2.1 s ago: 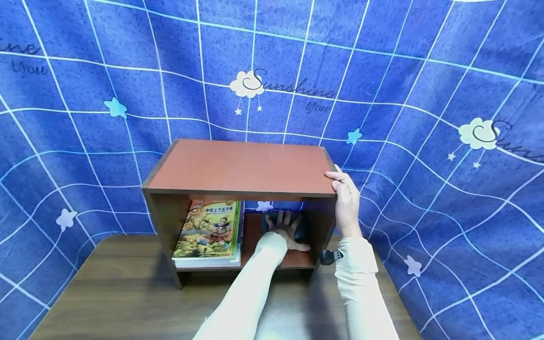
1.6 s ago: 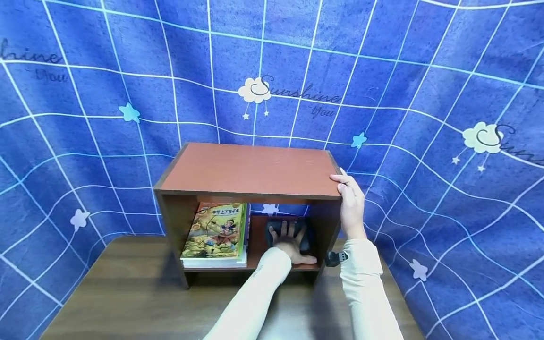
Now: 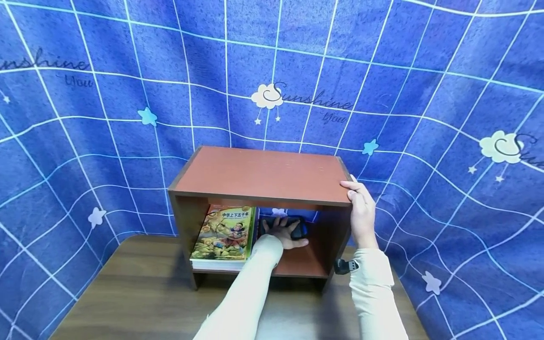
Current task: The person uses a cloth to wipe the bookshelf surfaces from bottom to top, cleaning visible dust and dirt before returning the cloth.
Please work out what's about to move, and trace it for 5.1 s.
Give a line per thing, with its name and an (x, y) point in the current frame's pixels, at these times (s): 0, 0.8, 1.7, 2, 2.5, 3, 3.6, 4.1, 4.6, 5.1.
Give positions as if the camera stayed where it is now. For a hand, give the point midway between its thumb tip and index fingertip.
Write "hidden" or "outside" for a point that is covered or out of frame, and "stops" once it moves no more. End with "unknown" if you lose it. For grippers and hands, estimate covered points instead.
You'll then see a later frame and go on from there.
gray and blue cleaning cloth: (282, 227) (282, 226) (281, 244) (281, 251) (282, 245) (283, 239) (282, 227) (282, 237) (282, 260) (282, 274)

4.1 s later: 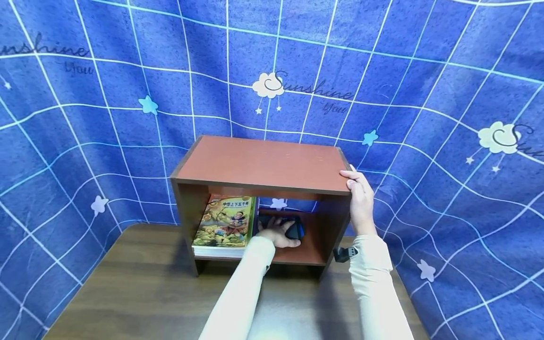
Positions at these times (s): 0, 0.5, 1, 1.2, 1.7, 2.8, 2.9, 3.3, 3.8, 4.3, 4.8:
gray and blue cleaning cloth: (281, 227) (282, 248) (281, 262) (291, 243) (307, 209) (321, 215) (322, 218) (329, 232) (323, 206) (314, 200) (332, 225)
left hand: (290, 232) (292, 256) (284, 261) (285, 244) (299, 208) (314, 213) (316, 217) (315, 228) (316, 198) (318, 193) (326, 208)

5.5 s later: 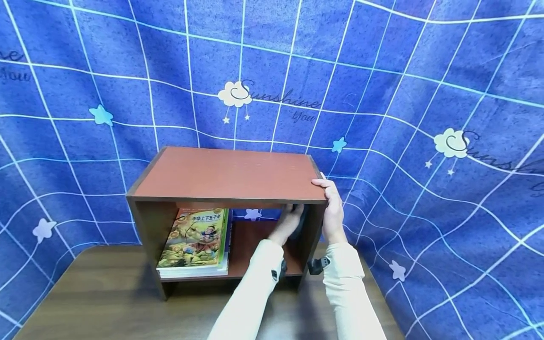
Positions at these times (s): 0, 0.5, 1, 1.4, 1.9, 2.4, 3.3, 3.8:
gray and blue cleaning cloth: (298, 220) (301, 220) (304, 219) (315, 218) (304, 217) (296, 217) (305, 238) (299, 224)
left hand: (293, 197) (296, 193) (304, 193) (309, 201) unknown

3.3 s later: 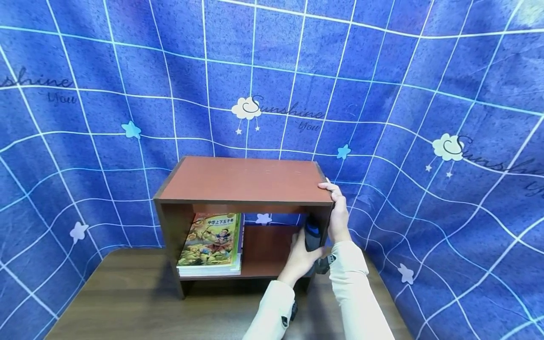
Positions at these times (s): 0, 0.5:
gray and blue cleaning cloth: (313, 239) (306, 225)
left hand: (309, 233) (297, 207)

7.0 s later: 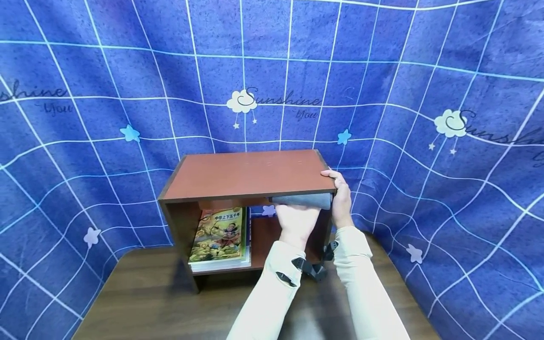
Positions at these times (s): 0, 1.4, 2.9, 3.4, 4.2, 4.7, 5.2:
gray and blue cleaning cloth: hidden (291, 339) (271, 338) (255, 308) (226, 255) (208, 204) (196, 206)
right hand: (324, 178) (322, 177) (304, 231) unknown

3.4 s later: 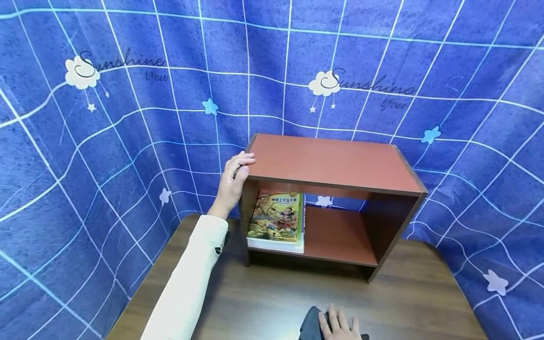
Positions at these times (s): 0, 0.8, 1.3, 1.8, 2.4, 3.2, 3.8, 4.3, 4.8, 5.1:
gray and blue cleaning cloth: (320, 301) (301, 244) (280, 189) (269, 189) (256, 190) (248, 193) (253, 196) (245, 203) (252, 193) (250, 197)

